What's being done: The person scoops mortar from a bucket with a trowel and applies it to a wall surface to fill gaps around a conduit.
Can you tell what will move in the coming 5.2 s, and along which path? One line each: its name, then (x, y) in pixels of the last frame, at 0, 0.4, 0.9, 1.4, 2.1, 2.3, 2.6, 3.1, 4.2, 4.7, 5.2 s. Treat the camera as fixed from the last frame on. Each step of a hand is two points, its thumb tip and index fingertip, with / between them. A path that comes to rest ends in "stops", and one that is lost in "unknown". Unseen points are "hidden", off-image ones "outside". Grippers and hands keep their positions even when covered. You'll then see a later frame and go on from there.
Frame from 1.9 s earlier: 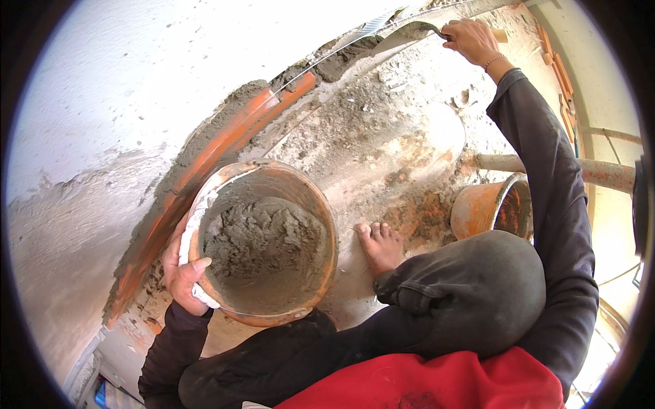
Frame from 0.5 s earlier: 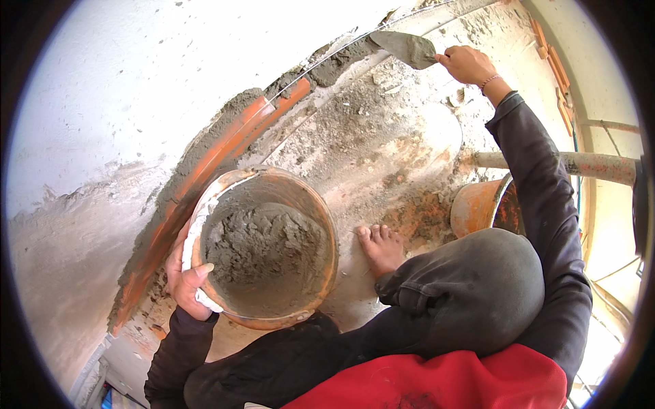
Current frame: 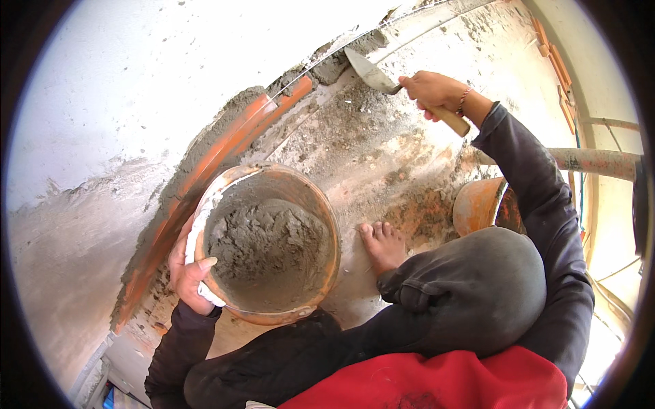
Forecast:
pointed trowel with wooden handle: (378, 78) (355, 91) (351, 90) (382, 46) (368, 47) (357, 69) (364, 64) (367, 64) (366, 56) (360, 92) (351, 87)
right hand: (401, 78)/(416, 100) (377, 94)/(401, 115) (373, 94)/(399, 108) (420, 64)/(425, 58) (409, 55)/(415, 50) (389, 74)/(403, 72) (393, 70)/(409, 70) (395, 68)/(414, 71) (398, 60)/(410, 57) (385, 89)/(405, 108) (379, 83)/(400, 88)

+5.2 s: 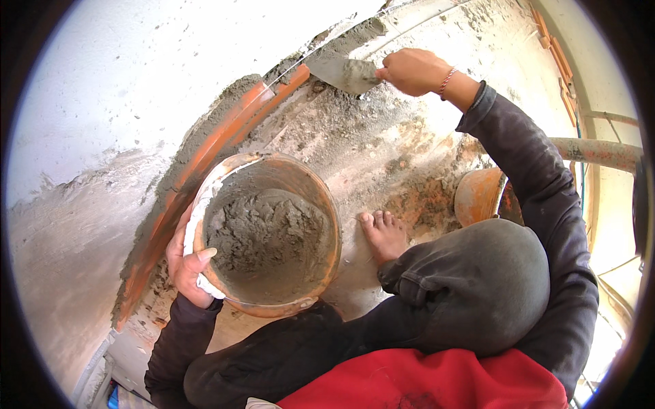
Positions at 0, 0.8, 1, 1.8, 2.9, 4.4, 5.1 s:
orange mortar bucket with white-edged rim: (264, 234) (266, 234) (267, 231) (266, 232) (267, 231) (254, 248) (257, 247)
pointed trowel with wooden handle: (351, 75) (368, 38) (358, 64) (395, 35) (419, 35) (279, 200) (298, 223)
left hand: (204, 257)/(203, 201) (206, 258)/(205, 203) (206, 256)/(206, 201) (205, 255)/(202, 200) (206, 252)/(204, 196) (215, 264)/(209, 209) (221, 261)/(213, 206)
right hand: (380, 71)/(402, 76) (403, 47)/(411, 42) (389, 62)/(404, 64) (424, 42)/(433, 41) (447, 41)/(455, 43) (335, 204)/(320, 194) (342, 217)/(355, 201)

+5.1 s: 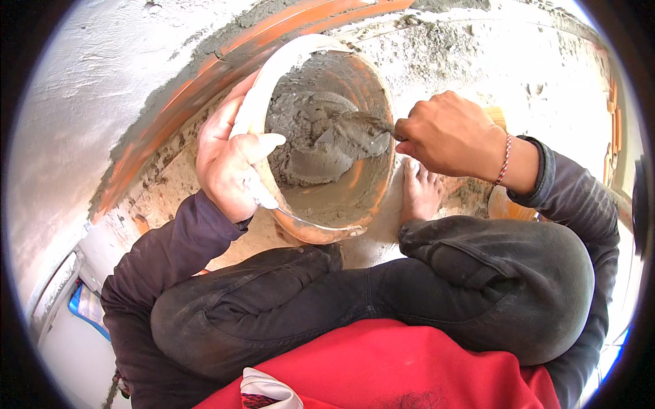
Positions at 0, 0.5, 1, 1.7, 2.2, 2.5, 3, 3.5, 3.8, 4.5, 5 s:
orange mortar bucket with white-edged rim: (315, 139) (311, 134) (325, 130) (329, 129) stops
pointed trowel with wooden handle: (353, 138) (353, 152) (357, 141) (355, 156) (496, 48) (533, 11) (533, 34) (530, 35) (506, 28) (523, 34) (508, 28)
left hand: (262, 141)/(274, 74) (252, 139)/(255, 74) (267, 135)/(273, 66) (266, 131)/(266, 70) (236, 128)/(251, 75) (239, 131)/(252, 78) (248, 126)/(257, 74) unknown
right hand: (407, 149)/(424, 139) (416, 154)/(416, 141) (413, 141)/(416, 132) (406, 154)/(414, 147) (544, 89)/(538, 89) (564, 49)/(561, 41) (551, 65)/(550, 72) (544, 60)/(542, 75) (528, 48)/(528, 66) (535, 49)/(539, 68) (529, 47)/(529, 65)

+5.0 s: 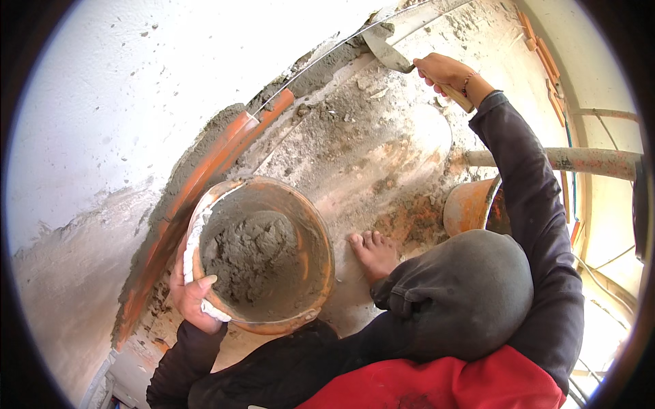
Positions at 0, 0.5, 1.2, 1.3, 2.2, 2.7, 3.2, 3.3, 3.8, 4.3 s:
pointed trowel with wooden handle: (392, 56) (412, 45) (409, 46) (409, 45) (417, 52) (401, 47) (387, 52) (380, 47) (392, 49) (410, 51)
right hand: (419, 61)/(427, 79) (431, 53)/(443, 68) (433, 46)/(445, 61) (433, 44)/(445, 60) (438, 54)/(438, 68) (418, 53)/(412, 60) (401, 60)/(393, 66) (394, 57)/(386, 64) (413, 63)/(415, 76) (426, 59)/(436, 69)

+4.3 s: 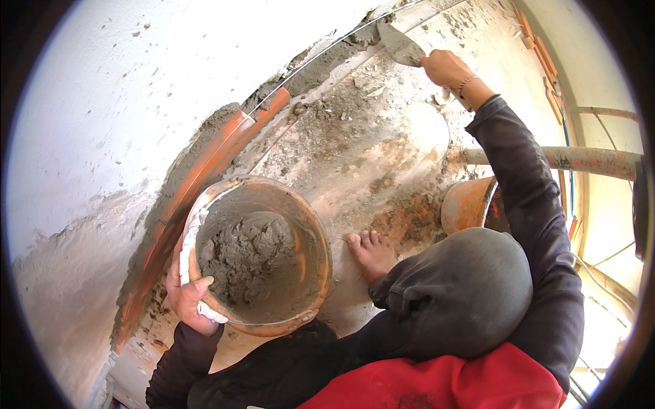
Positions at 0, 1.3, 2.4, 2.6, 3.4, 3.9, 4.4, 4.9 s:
pointed trowel with wooden handle: (404, 49) (403, 39) (398, 43) (386, 47) (372, 62) (374, 55) (374, 50) (355, 74)
right hand: (421, 57)/(431, 66) (426, 46)/(433, 61) (424, 50)/(426, 64) (409, 58)/(415, 72) (397, 74)/(406, 89) (389, 65)/(378, 71) (389, 63)/(383, 76) (380, 85)/(389, 104)

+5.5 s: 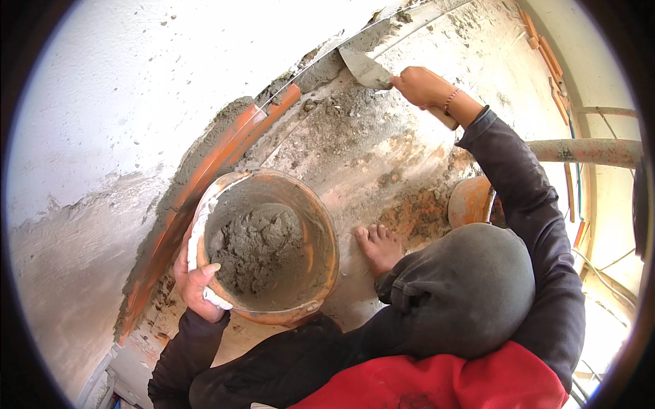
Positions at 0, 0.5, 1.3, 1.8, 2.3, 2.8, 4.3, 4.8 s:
orange mortar bucket with white-edged rim: (265, 247) (265, 246) (266, 246) (266, 247) (266, 247) (265, 247) (244, 263) (242, 275)
pointed trowel with wooden handle: (369, 72) (408, 45) (357, 82) (349, 88) (333, 103) (342, 93) (319, 213) (285, 219)
left hand: (201, 269)/(202, 220) (202, 269)/(201, 221) (200, 267)/(203, 223) (199, 268)/(202, 231) (204, 270)/(200, 223) (201, 269)/(200, 222) (198, 270)/(203, 248) (209, 282)/(200, 237)
right hand: (398, 80)/(408, 86) (425, 55)/(436, 62) (390, 90)/(398, 96) (375, 95)/(390, 110) (363, 111)/(379, 114) (371, 99)/(388, 103) (361, 208)/(376, 192) (324, 206)/(331, 199)

